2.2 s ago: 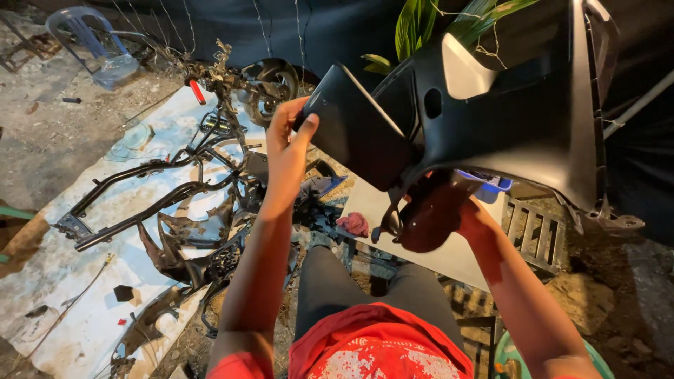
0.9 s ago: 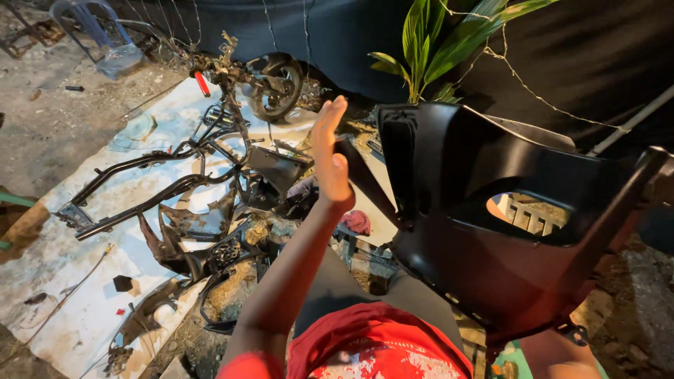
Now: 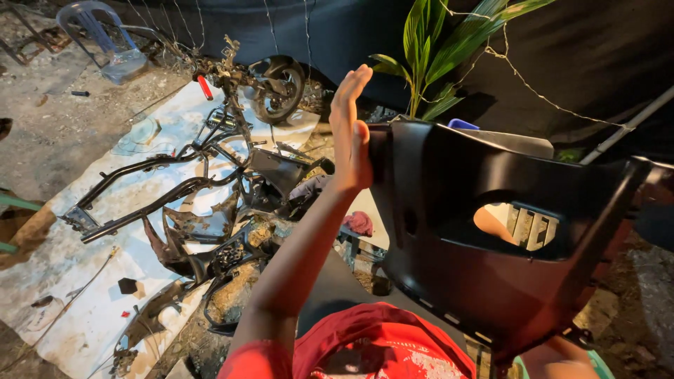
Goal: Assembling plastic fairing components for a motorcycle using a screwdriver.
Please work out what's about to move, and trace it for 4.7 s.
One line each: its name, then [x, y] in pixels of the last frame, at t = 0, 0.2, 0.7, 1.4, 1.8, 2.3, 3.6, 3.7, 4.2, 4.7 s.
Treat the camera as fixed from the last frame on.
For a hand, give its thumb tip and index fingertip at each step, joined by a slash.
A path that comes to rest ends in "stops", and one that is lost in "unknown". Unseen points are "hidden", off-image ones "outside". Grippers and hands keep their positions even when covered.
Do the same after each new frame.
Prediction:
black plastic motorcycle fairing: [495, 226] [499, 222] [497, 164] [445, 135] [432, 149] [397, 163] [380, 184] [381, 184] [387, 184] [388, 183]
left hand: [358, 127]/[368, 73] [357, 122]/[368, 71] [343, 144]/[341, 124] [372, 188]/[365, 154] [356, 182]/[340, 145] [343, 200]/[339, 189] [329, 208]/[331, 195] [330, 208]/[332, 195] [336, 209]/[338, 193] [335, 209]/[336, 193]
right hand: [473, 238]/[457, 236] [460, 193]/[443, 193] [458, 188]/[441, 189] [442, 197]/[436, 195] [456, 190]/[479, 188] [445, 194]/[461, 187] [440, 208]/[443, 194] [438, 205]/[442, 197] [441, 201]/[449, 199] [442, 202]/[450, 199]

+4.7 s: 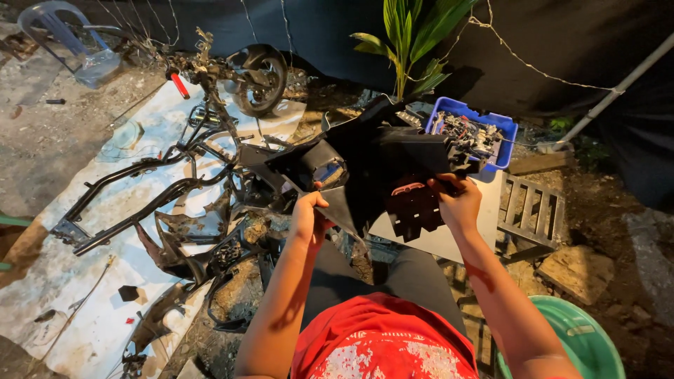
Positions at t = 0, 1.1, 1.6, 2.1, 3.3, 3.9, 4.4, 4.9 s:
black plastic motorcycle fairing: [374, 168] [373, 158] [383, 148] [384, 148] [368, 151] [356, 155] [347, 156] [336, 166]
left hand: [322, 201]/[321, 183] [338, 204]/[330, 182] [362, 211]/[361, 205] [363, 210]/[361, 199] [324, 198]/[318, 177] [316, 198]/[311, 181] [304, 193]/[321, 173] [307, 198]/[314, 197]
right hand: [431, 182]/[440, 179] [398, 194]/[435, 168] [406, 177]/[443, 168] [416, 183]/[451, 169] [428, 185]/[458, 168] [438, 190]/[439, 186] [450, 179]/[439, 177] [473, 179]/[446, 177]

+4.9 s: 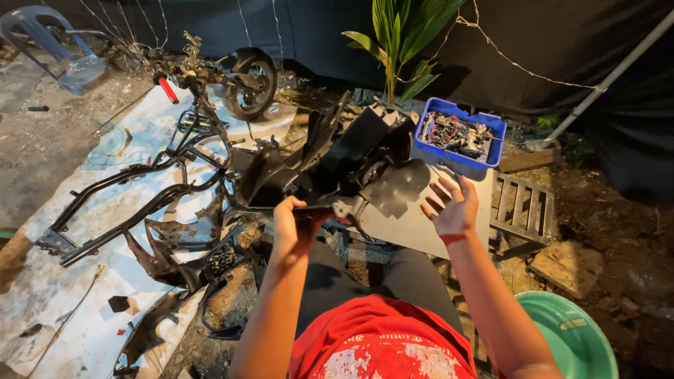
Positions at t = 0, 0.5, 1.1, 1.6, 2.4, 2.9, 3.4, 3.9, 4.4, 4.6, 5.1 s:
black plastic motorcycle fairing: [329, 168] [327, 152] [344, 157] [368, 169] [353, 213] [351, 219] [331, 210] [324, 201] [326, 203] [329, 204] [332, 204]
left hand: [300, 202]/[308, 201] [297, 212]/[280, 192] [289, 217]/[283, 207] [291, 216]/[285, 200] [292, 185]/[296, 192] [279, 197]/[294, 191] [259, 190]/[287, 189] [244, 189]/[280, 180] [256, 193]/[288, 186] [257, 193]/[296, 183] [262, 194]/[294, 189]
right hand: [465, 179]/[438, 177] [462, 175]/[441, 174] [453, 180]/[432, 173] [460, 178]/[458, 193] [446, 199]/[434, 189] [447, 205]/[437, 195] [430, 222]/[445, 197] [407, 257]/[397, 238] [388, 225]/[385, 215] [379, 220]/[379, 208] [374, 220]/[372, 197]

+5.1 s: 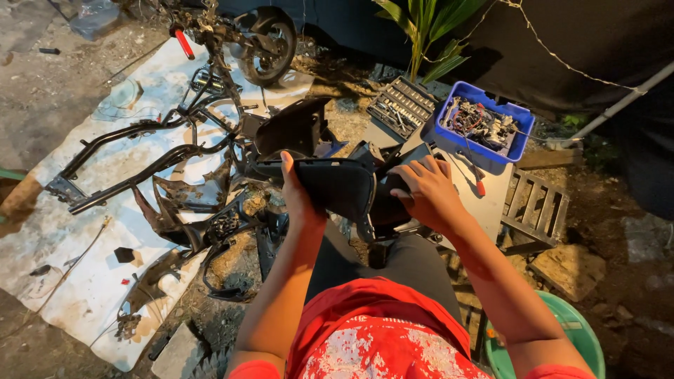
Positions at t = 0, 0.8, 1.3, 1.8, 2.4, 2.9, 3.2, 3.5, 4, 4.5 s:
black plastic motorcycle fairing: [353, 175] [339, 158] [344, 165] [347, 166] [353, 168] [356, 170] [359, 171] [360, 171] [357, 168] [357, 176]
left hand: [282, 157]/[314, 156] [242, 145]/[278, 133] [251, 149]/[288, 148] [255, 152]/[284, 170] [258, 153]/[292, 163] [264, 156]/[309, 157] [274, 158]/[304, 163] [276, 161]/[308, 168] [266, 160]/[310, 162] [272, 164]/[304, 164]
right hand: [394, 195]/[394, 172] [417, 249]/[409, 230] [466, 171]/[480, 153] [427, 200]/[428, 185] [427, 197]/[428, 191] [430, 199]/[439, 191] [380, 230]/[389, 219] [382, 255]/[383, 221] [393, 239]/[392, 222] [389, 255]/[382, 242]

